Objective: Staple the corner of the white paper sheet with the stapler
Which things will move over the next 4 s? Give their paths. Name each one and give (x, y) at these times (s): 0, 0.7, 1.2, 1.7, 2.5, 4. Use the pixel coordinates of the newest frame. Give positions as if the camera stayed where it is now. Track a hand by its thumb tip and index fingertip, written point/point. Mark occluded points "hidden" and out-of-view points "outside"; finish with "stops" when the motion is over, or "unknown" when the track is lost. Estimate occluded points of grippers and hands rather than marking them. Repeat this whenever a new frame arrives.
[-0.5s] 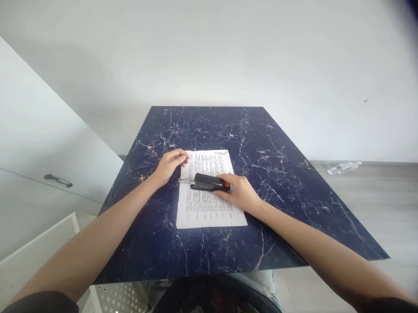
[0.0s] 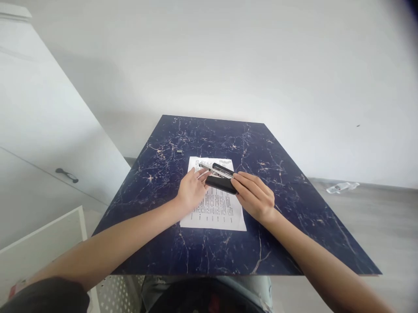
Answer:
black stapler with orange button: (223, 178) (229, 176) (219, 185) (221, 186) (218, 184) (218, 184)
small strip of metal staples: (180, 150) (180, 150) (180, 150) (180, 150) (180, 150) (199, 178)
left hand: (197, 166)/(204, 168) (185, 161)/(184, 160) (208, 168)/(204, 160) (234, 210)/(232, 186) (177, 159)/(181, 156) (200, 180)/(200, 181)
right hand: (238, 189)/(229, 184) (232, 183)/(236, 181) (221, 193)/(225, 184) (223, 205)/(219, 202) (265, 164)/(267, 163) (253, 169)/(247, 169)

